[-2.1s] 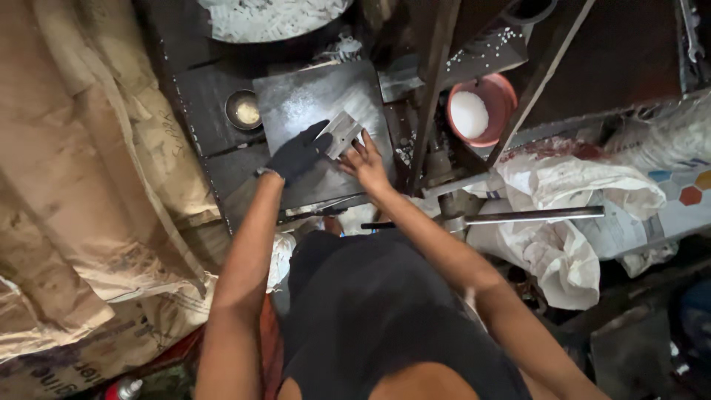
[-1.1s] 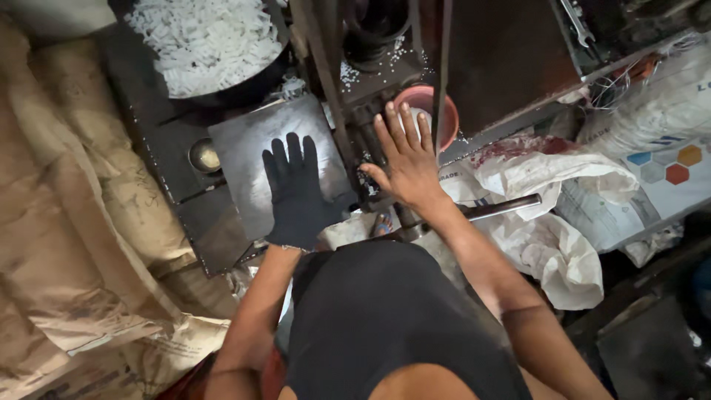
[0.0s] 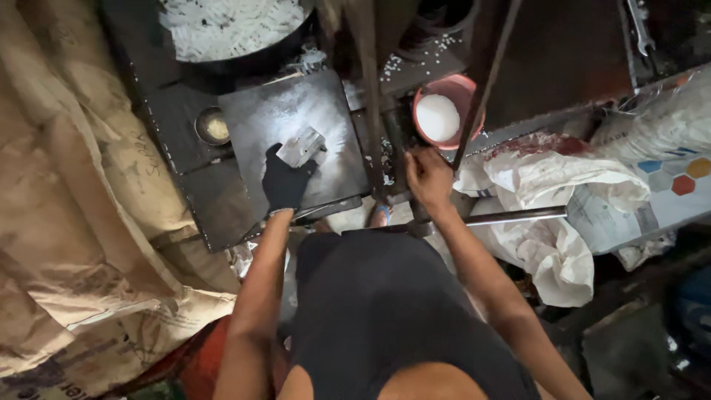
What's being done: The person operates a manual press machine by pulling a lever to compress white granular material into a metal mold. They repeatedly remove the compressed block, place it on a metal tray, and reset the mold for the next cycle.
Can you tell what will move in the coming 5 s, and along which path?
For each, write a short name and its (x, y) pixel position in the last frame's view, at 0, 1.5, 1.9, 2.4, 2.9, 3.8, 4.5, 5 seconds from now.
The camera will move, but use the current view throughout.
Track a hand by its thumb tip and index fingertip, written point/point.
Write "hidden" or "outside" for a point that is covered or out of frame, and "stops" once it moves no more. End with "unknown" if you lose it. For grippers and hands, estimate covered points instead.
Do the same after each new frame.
small steel mold block: (301, 147) hidden hidden (360, 95) stops
steel T-bar screw handle: (422, 227) (422, 227) (422, 227) (422, 227) (413, 212) (413, 232) (416, 222) (416, 222)
left hand: (317, 164)/(276, 143) (372, 98)/(356, 85) (290, 160)/(256, 153) (290, 182)/(261, 175) (319, 189)/(324, 186) (336, 259)/(330, 254) (394, 154)/(383, 146) (381, 151)/(386, 153)
right hand: (408, 156)/(412, 151) (406, 156)/(413, 168) (415, 154)/(419, 160) (408, 167)/(412, 168) (429, 202)/(431, 199) (533, 175)/(518, 176) (568, 142)/(565, 142) unknown

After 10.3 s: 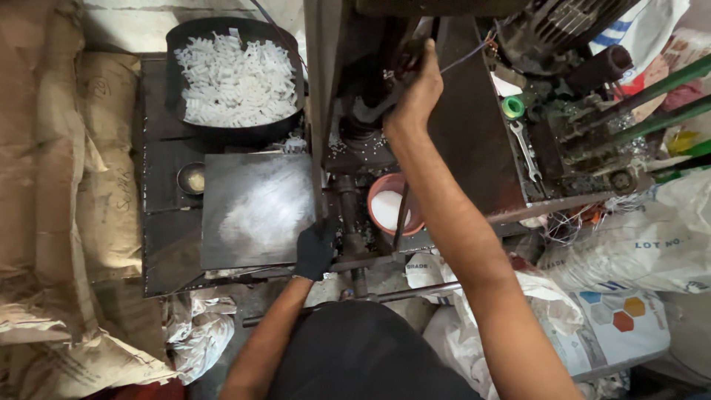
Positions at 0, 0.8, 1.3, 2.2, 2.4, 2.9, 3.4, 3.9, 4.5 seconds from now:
steel T-bar screw handle: (364, 300) (364, 300) (364, 300) (351, 296) (352, 295) (350, 293) (362, 310) (367, 306) (367, 306)
left hand: (334, 223)/(333, 223) (327, 222)/(331, 223) (319, 216)/(320, 217) (273, 313)/(264, 314) (274, 310)/(268, 310) (290, 308)/(287, 305) (259, 256)/(265, 258) (295, 213)/(291, 198) (309, 181)/(301, 164)
right hand: (433, 44)/(412, 56) (401, 190)/(398, 185) (397, 211)/(395, 197) (471, 257)/(464, 266) (473, 256)/(466, 266) (462, 272)/(446, 297) (236, 305)/(242, 300) (354, 181)/(355, 186) (343, 180)/(340, 183)

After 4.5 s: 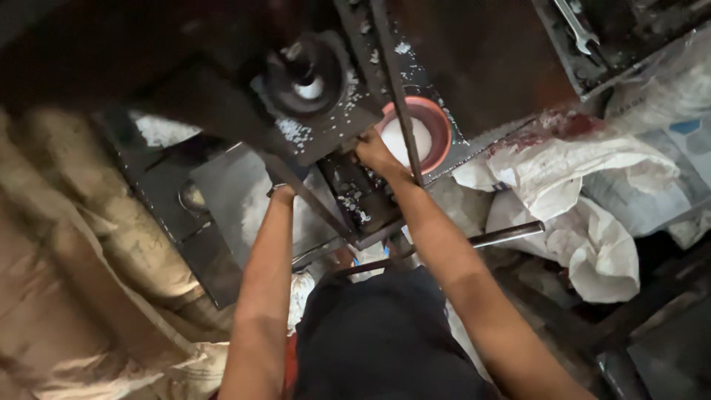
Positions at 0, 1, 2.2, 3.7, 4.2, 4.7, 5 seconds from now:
small steel mold block: hidden (239, 233) (249, 227) (278, 222) (290, 218) (252, 230) (247, 230)
left hand: (312, 155)/(295, 138) (237, 280)/(234, 273) (311, 159)/(305, 151) (287, 249)/(260, 202) (292, 235)/(282, 199) (233, 217)/(229, 202) (223, 218)/(225, 210)
right hand: (350, 139)/(347, 143) (240, 259)/(257, 212) (366, 202)/(367, 193) (364, 201)/(370, 200) (364, 210)/(370, 205) (299, 253)/(300, 248) (263, 228)/(269, 232)

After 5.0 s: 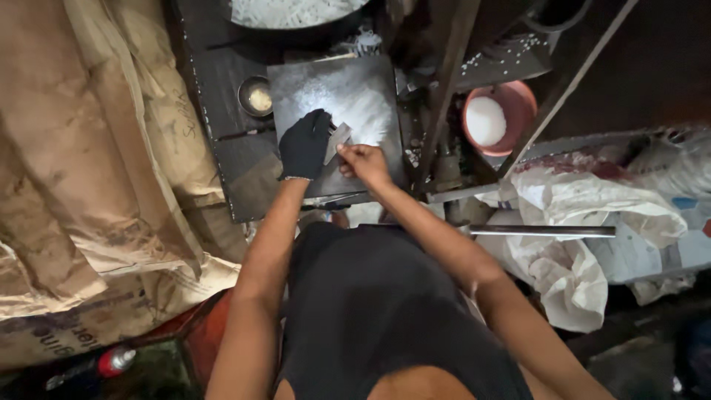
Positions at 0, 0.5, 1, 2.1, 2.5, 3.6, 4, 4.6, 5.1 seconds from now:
small steel mold block: (337, 140) (338, 140) (322, 137) (336, 139) (336, 139) (332, 130) (360, 105) (402, 67) (402, 73)
white molded plastic piece: (343, 142) (345, 155) (342, 59) hidden hidden hidden hidden hidden hidden
left hand: (326, 117)/(323, 113) (322, 118)/(321, 112) (321, 171)/(292, 139) (393, 143)/(383, 122) (407, 102)/(400, 92) (337, 152)/(315, 126) (360, 129)/(348, 95) (397, 86)/(385, 66) (419, 85)/(414, 67)
right hand: (342, 148)/(342, 155) (354, 163)/(350, 168) (354, 92)/(349, 89) (467, 145)/(470, 147) (465, 147)/(469, 149) (354, 157)/(357, 140) (459, 147)/(462, 144) (454, 145)/(458, 143) (456, 141)/(458, 142)

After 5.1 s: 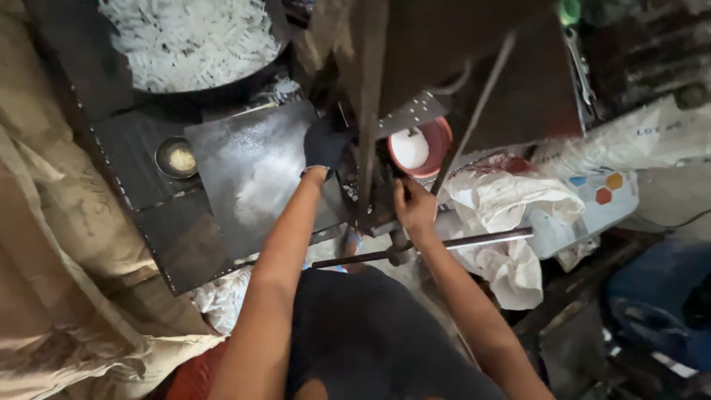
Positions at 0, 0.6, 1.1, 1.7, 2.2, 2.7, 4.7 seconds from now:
steel T-bar screw handle: (400, 252) (391, 252) (407, 248) (400, 249) (423, 256) stops
left hand: (352, 132)/(344, 114) (288, 227)/(291, 228) (329, 286)/(321, 282) (325, 293)/(313, 287) (372, 193)/(367, 188) (371, 186)/(379, 188) (371, 183)/(376, 190)
right hand: (398, 183)/(400, 182) (406, 232)/(414, 221) (523, 217)/(498, 204) (509, 185)/(491, 198) (539, 173)/(531, 168) unknown

